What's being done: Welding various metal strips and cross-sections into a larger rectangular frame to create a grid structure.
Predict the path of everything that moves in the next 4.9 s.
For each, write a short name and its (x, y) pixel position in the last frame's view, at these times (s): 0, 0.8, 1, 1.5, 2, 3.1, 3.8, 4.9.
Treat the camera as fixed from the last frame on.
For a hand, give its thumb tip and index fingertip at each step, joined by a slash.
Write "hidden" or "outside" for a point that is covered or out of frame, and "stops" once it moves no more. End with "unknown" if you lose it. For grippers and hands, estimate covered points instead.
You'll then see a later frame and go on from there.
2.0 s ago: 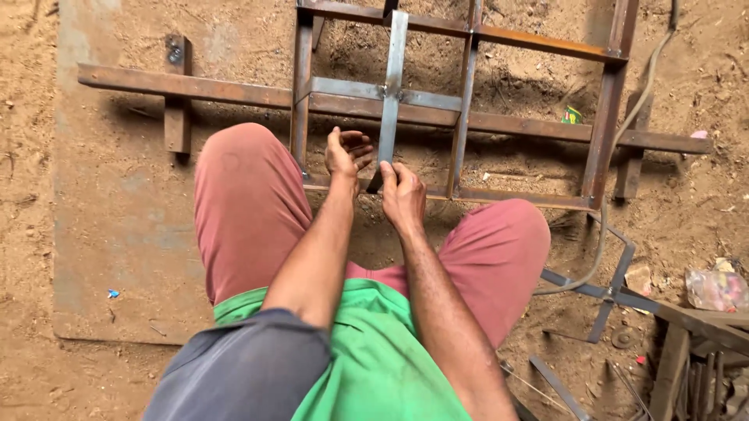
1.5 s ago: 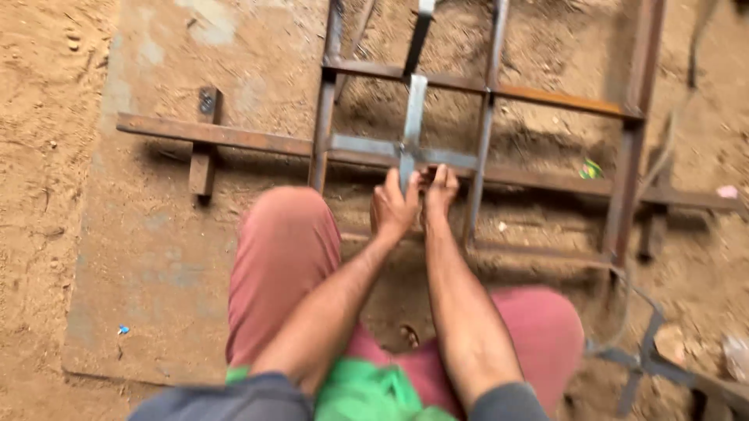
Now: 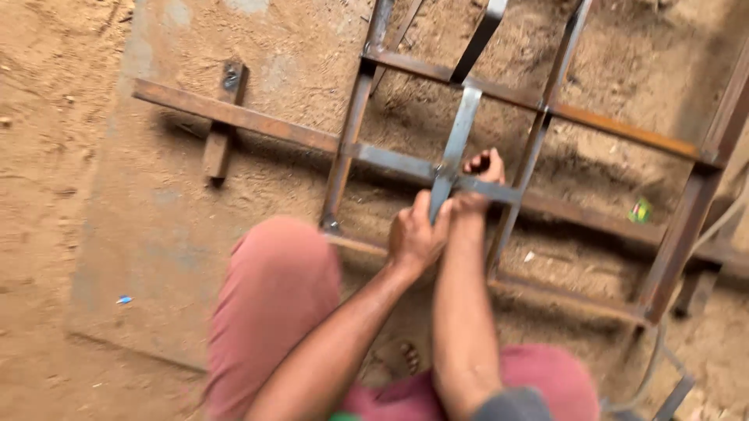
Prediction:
cross-shaped bent steel strip bracket: (446, 174) (480, 181) (479, 183) (474, 179) (466, 181) (446, 180) (479, 284) (466, 163)
left hand: (454, 201)/(437, 207) (475, 207)/(449, 202) (475, 206)/(451, 204) (470, 207)/(448, 205) (469, 204)/(459, 202) (449, 195)/(437, 194) (458, 346)/(461, 327) (442, 254)/(435, 249)
right hand: (503, 154)/(493, 160) (352, 234)/(360, 223) (362, 241)/(379, 208) (354, 238)/(376, 197) (413, 271)/(415, 278) (448, 227)/(437, 220) outside outside

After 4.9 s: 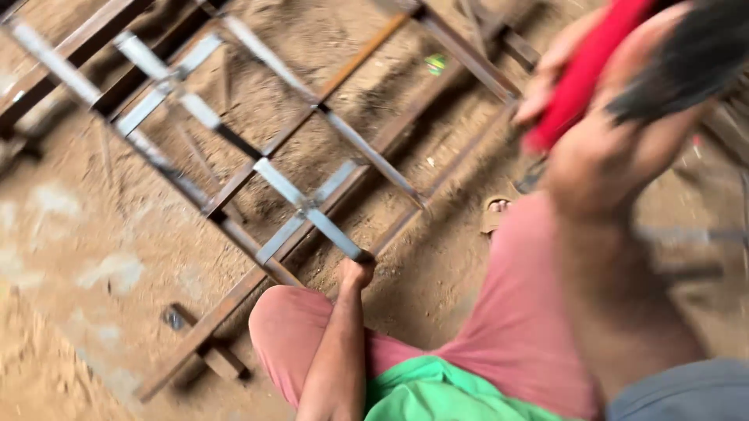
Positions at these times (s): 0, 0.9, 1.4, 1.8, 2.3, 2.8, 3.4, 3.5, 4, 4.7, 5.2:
cross-shaped bent steel strip bracket: (308, 207) (327, 229) (294, 243) (281, 257) (292, 251) (294, 256) (296, 256) (297, 257) stops
red-handled welding electrode holder: (609, 41) (348, 69) (405, 140) (430, 172) (410, 207) (410, 205) (402, 195) (402, 192) (414, 203) stops
left hand: (371, 258)/(368, 261) (377, 281)/(372, 284) (357, 298)/(338, 301) (328, 287)/(323, 302) (328, 292)/(325, 307) (332, 293)/(323, 309) (336, 293)/(324, 305) (337, 294)/(327, 304) (331, 301)/(329, 303) (325, 303)/(326, 301) (331, 303)/(328, 305)
right hand: (626, 42)/(610, 45) (403, 77)/(337, 86) outside (456, 176)/(437, 171) (431, 215)/(408, 199) (430, 213)/(404, 199) (419, 202)/(396, 186) (422, 201)/(399, 187) (434, 209)/(412, 193) (430, 213)/(406, 200) (428, 210)/(406, 195)

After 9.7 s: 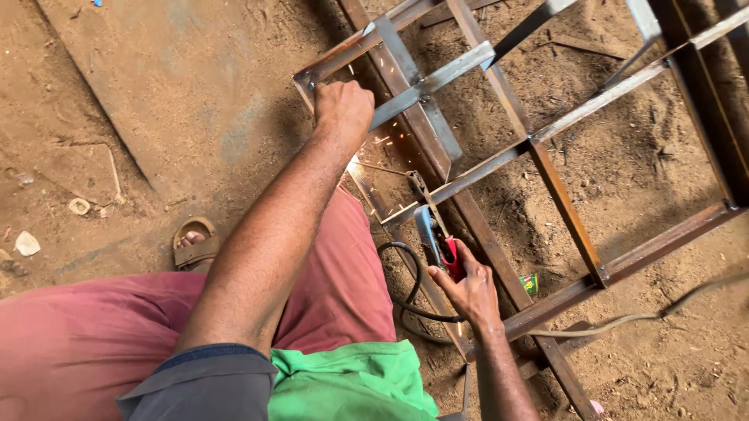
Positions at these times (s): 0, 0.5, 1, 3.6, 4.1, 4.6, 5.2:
cross-shaped bent steel strip bracket: (421, 89) (410, 76) (390, 70) (360, 120) (347, 177) (341, 225) (305, 219)
red-handled welding electrode holder: (440, 240) (492, 348) (511, 347) hidden hidden hidden (92, 354)
left hand: (354, 110)/(355, 110) (347, 122)/(336, 55) (334, 124)/(340, 74) (301, 170)/(303, 144) (282, 226)/(305, 179) (296, 261)/(315, 222) (295, 231)/(284, 243)
right hand: (432, 269)/(455, 240) (455, 358)/(497, 335) (491, 343)/(490, 344) unknown

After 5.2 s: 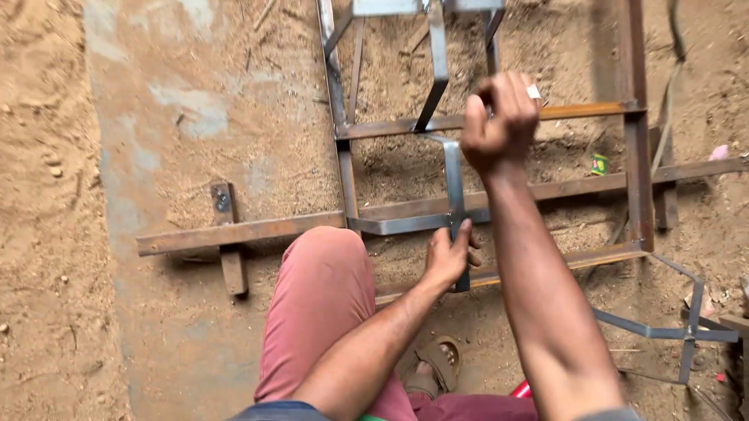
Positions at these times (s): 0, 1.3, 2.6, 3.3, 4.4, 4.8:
cross-shaped bent steel strip bracket: (456, 218) (440, 217) (425, 205) (425, 205) (472, 208) (462, 212)
left hand: (470, 225)/(470, 239) (455, 227)/(449, 243) (399, 150)/(393, 130) (409, 179)/(403, 180) (504, 211)/(483, 204) (499, 214)/(478, 209)
right hand: (478, 94)/(483, 104) (434, 144)/(427, 158) (566, 208)/(558, 201) (614, 206)/(610, 222) (522, 408)/(536, 413) (513, 374)/(545, 395)

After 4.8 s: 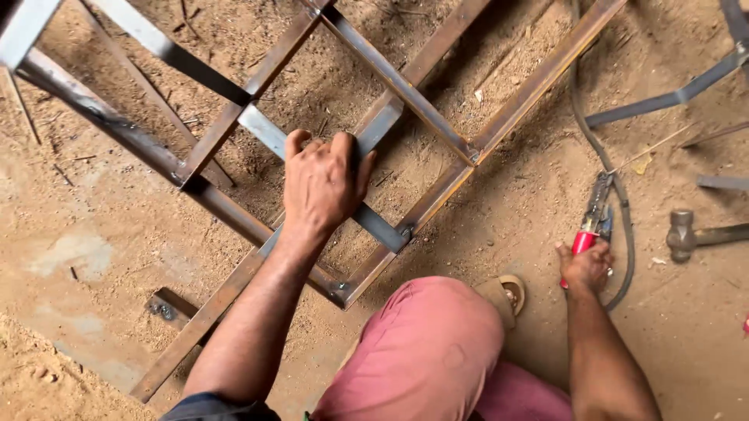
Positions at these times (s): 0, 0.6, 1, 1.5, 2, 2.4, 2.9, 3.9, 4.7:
cross-shaped bent steel strip bracket: (328, 184) (297, 202) (297, 202) (297, 202) (297, 202) (297, 202) (312, 212) (318, 209) (315, 205)
red-handled welding electrode holder: (590, 229) (626, 273) (604, 283) (606, 266) (568, 262) (515, 274) (498, 265) stops
left hand: (370, 154)/(347, 164) (347, 239)/(350, 232) (401, 134)/(415, 133) (386, 134)/(396, 129) (376, 162)/(389, 147) (248, 258)/(247, 262) (353, 192)/(329, 193) (353, 187)/(335, 186) (355, 185)/(332, 190)
right hand: (557, 245)/(604, 243) (619, 294)/(649, 280) (605, 309)/(628, 277) (602, 291)/(630, 264) (571, 280)/(585, 248) (528, 293)/(533, 258) (508, 285)/(510, 248) (501, 277)/(507, 242) (506, 276)/(516, 243)

